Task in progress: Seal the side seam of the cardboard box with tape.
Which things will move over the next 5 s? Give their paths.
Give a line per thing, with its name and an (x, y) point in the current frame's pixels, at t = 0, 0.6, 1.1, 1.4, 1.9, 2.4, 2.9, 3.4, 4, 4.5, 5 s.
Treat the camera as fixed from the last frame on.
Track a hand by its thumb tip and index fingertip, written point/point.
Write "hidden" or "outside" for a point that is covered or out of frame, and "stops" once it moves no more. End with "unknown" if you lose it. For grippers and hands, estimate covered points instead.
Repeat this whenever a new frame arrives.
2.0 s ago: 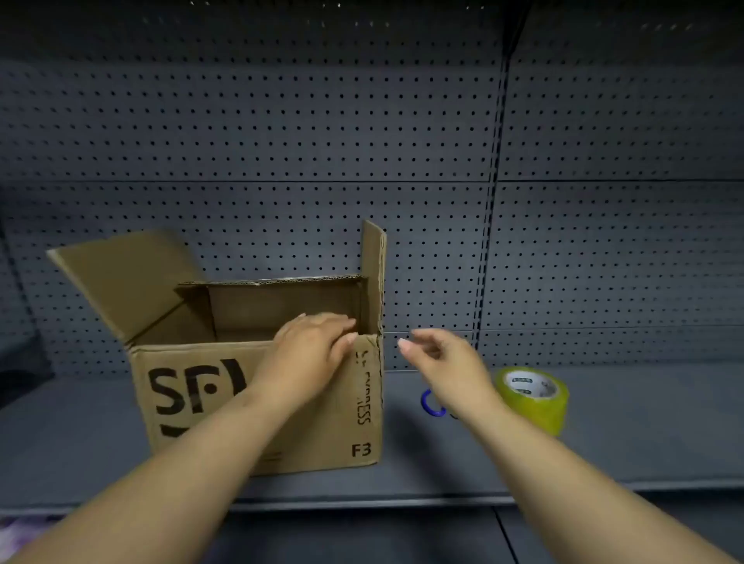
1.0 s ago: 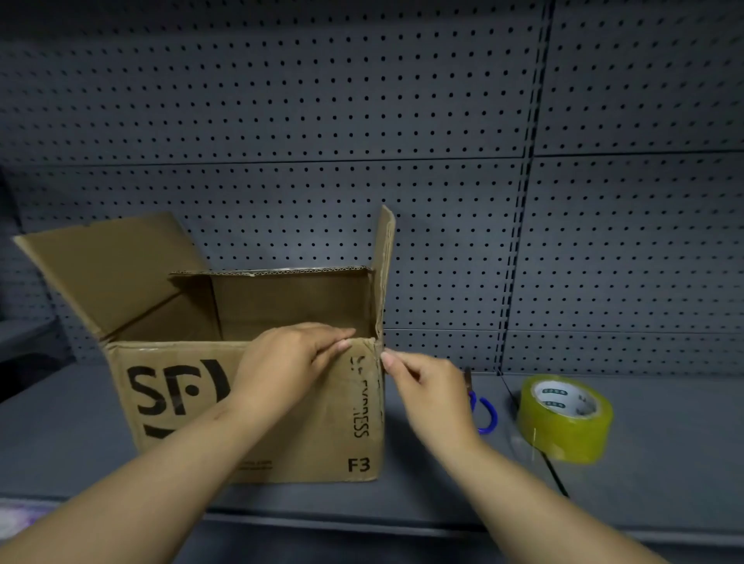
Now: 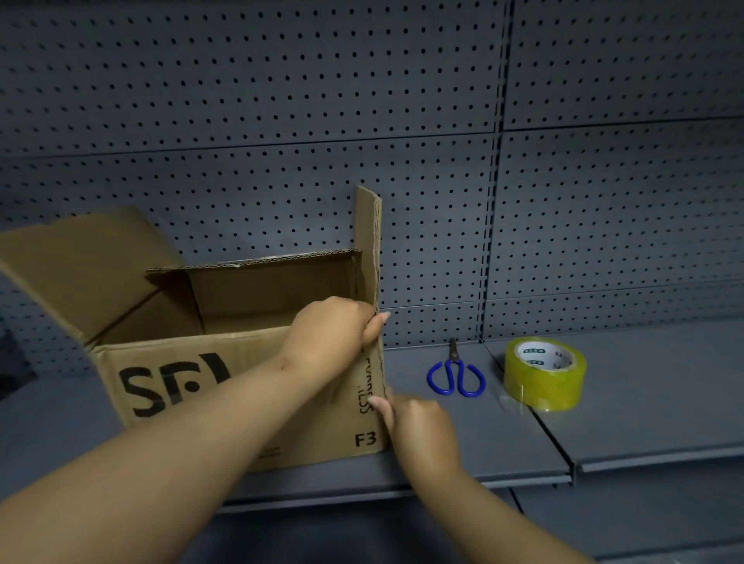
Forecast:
yellow packing tape roll: (544, 373) (544, 373) (544, 373) (544, 373) (513, 352) (484, 434) outside outside (421, 504) (430, 489) (436, 489)
left hand: (388, 307)/(361, 333) (387, 304)/(365, 331) (378, 301)/(361, 288) (389, 304)/(377, 298) (463, 336)/(448, 288) (423, 361)/(402, 309) (355, 394)/(326, 386) (361, 410)/(366, 355) (380, 301)/(373, 319) (378, 297)/(365, 318) (384, 300)/(376, 325)
right hand: (367, 394)/(383, 396) (367, 386)/(386, 389) (527, 356)/(512, 341) (560, 379)/(546, 361) (508, 363)/(503, 357) (485, 462)/(472, 422) outside/(439, 539) (431, 537)/(419, 505) (416, 482)/(405, 463) (425, 478)/(412, 460) (423, 483)/(418, 463)

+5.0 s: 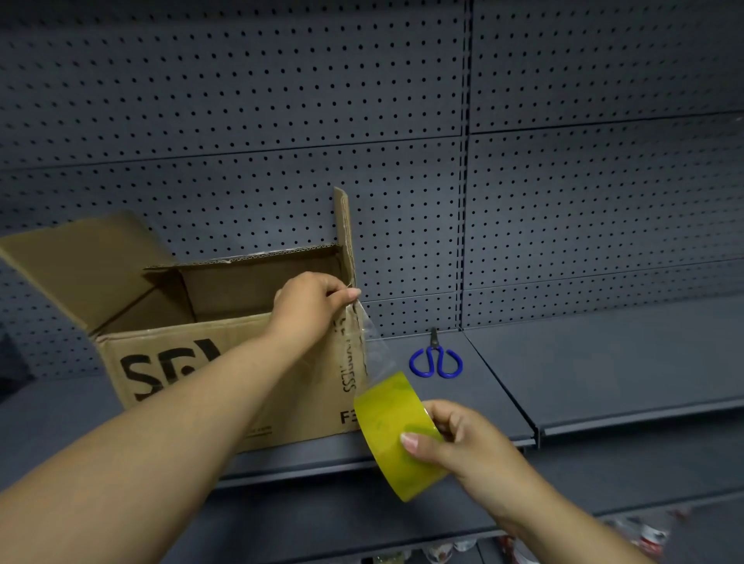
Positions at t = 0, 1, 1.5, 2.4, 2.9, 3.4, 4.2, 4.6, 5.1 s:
yellow packing tape roll: (402, 436) (403, 434) (399, 428) (393, 416) (391, 411) (391, 410) (390, 432) (383, 425) (367, 428)
left hand: (361, 287)/(354, 308) (353, 288)/(356, 298) (370, 296)/(351, 305) (374, 308)/(359, 309) (368, 312)/(369, 294) (345, 338)/(366, 343) (349, 337)/(355, 344) (344, 358)/(358, 361) (347, 359)/(344, 364)
right hand: (395, 437)/(391, 422) (396, 428)/(387, 415) (392, 416)/(385, 410) (388, 379)/(381, 391) (384, 367)/(386, 379) (392, 363)/(395, 344) (369, 405)/(377, 375) (360, 397)/(373, 369) (343, 432)/(387, 359)

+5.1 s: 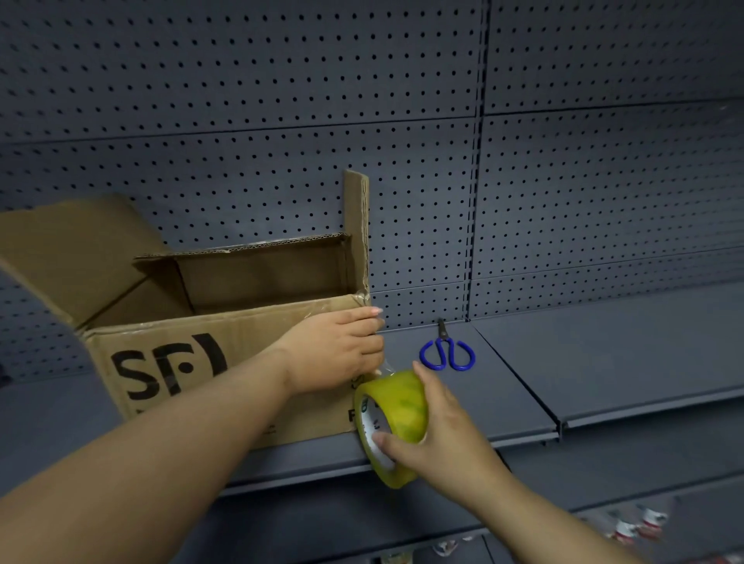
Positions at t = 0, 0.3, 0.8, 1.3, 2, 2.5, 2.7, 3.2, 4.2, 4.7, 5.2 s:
yellow packing tape roll: (394, 428) (402, 431) (413, 446) (409, 442) (412, 440) (413, 444) (414, 447) (406, 453) (396, 457) stops
blue-handled scissors: (446, 349) (446, 349) (446, 349) (446, 349) (446, 349) (446, 349) (446, 349) (440, 349) (483, 355) (456, 351) (452, 351)
left hand: (366, 354)/(360, 359) (357, 354)/(358, 364) (352, 362)/(356, 363) (350, 344)/(374, 337) (348, 332)/(365, 334) (364, 375)/(368, 402) (381, 372)/(404, 401) (388, 397)/(404, 405) (374, 401)/(393, 412) (375, 402)/(378, 399) (372, 398)/(376, 398)
right hand: (369, 434)/(409, 353) (393, 420)/(403, 352) (391, 412)/(399, 364) (377, 411)/(394, 369) (382, 414)/(403, 361) (371, 420)/(407, 362) (377, 419)/(398, 371) (436, 352)/(440, 355) (468, 374)/(469, 369) (434, 372)/(459, 363) (416, 368)/(456, 372)

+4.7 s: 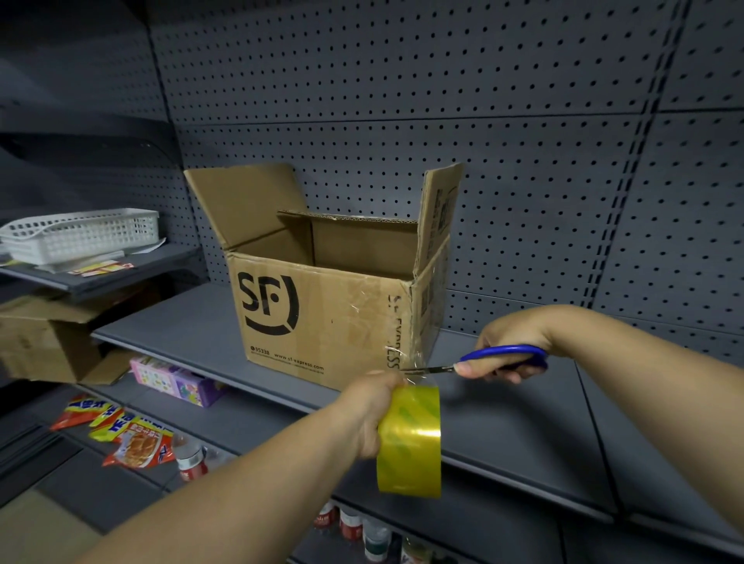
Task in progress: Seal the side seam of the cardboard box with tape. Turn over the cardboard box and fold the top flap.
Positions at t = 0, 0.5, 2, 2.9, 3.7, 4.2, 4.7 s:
yellow packing tape roll: (409, 441) (409, 442) (455, 470) (499, 389) (503, 382) (510, 377) (516, 373)
blue-handled scissors: (482, 362) (479, 361) (559, 390) (567, 393) stops
left hand: (409, 384)/(413, 384) (408, 380)/(412, 382) (481, 399)/(483, 402) (542, 384)/(544, 352) (539, 383)/(531, 326) (542, 385)/(530, 329) (543, 366)/(527, 326)
right hand: (451, 372)/(496, 380) (438, 363)/(491, 388) (537, 405)/(578, 403) (553, 320)/(542, 340) (527, 365)/(529, 353) (542, 367)/(541, 371) (550, 365)/(551, 364)

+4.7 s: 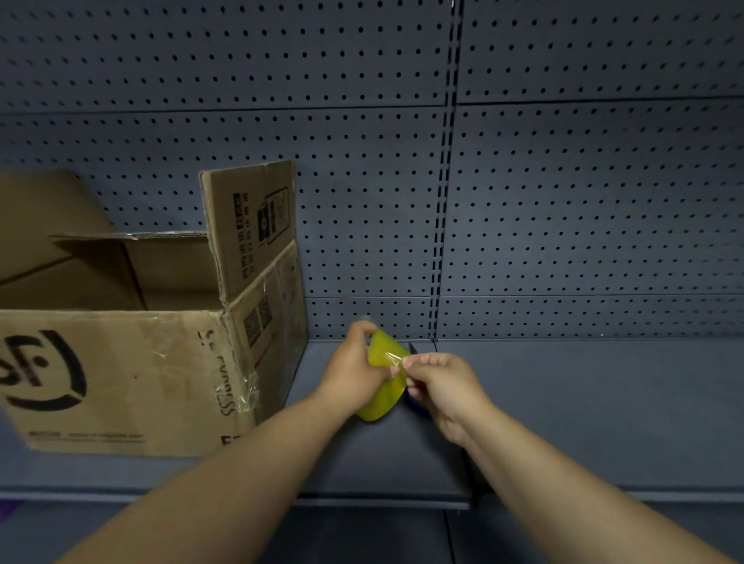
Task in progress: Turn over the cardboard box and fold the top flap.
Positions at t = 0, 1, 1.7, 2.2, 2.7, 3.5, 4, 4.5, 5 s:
yellow packing tape roll: (379, 376) (353, 389) (357, 394) (349, 391) stops
left hand: (397, 366)/(378, 327) (367, 405)/(385, 365) (361, 387)/(369, 359) (212, 353)/(236, 322) (223, 326)/(263, 302) (241, 332)/(256, 321) stops
right hand: (403, 363)/(401, 364) (417, 362)/(423, 362) (363, 350)/(363, 357) (317, 369)/(311, 327) (226, 350)/(260, 330) (248, 379)/(270, 357) (224, 392)/(264, 371) (255, 390)/(250, 382) (254, 387)/(247, 394)

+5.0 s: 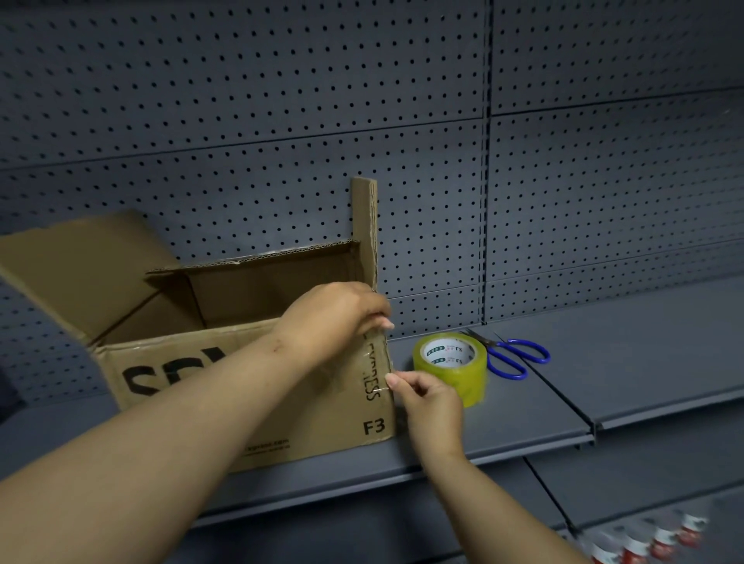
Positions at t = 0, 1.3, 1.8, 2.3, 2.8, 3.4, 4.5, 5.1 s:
brown SF cardboard box: (244, 351) (244, 351) (244, 351) (244, 351) (253, 360) (228, 405) (187, 396) (226, 382)
left hand: (394, 318)/(391, 311) (388, 309)/(384, 308) (389, 311)/(383, 309) (390, 308)/(385, 305) (384, 273)/(367, 281) (176, 378)/(189, 376) outside outside
right hand: (385, 375)/(384, 381) (379, 357)/(383, 361) (379, 370)/(382, 372) (379, 380)/(390, 395) (407, 334)/(421, 341) (353, 294)/(372, 256) (219, 369)/(201, 319) (156, 388)/(165, 325)

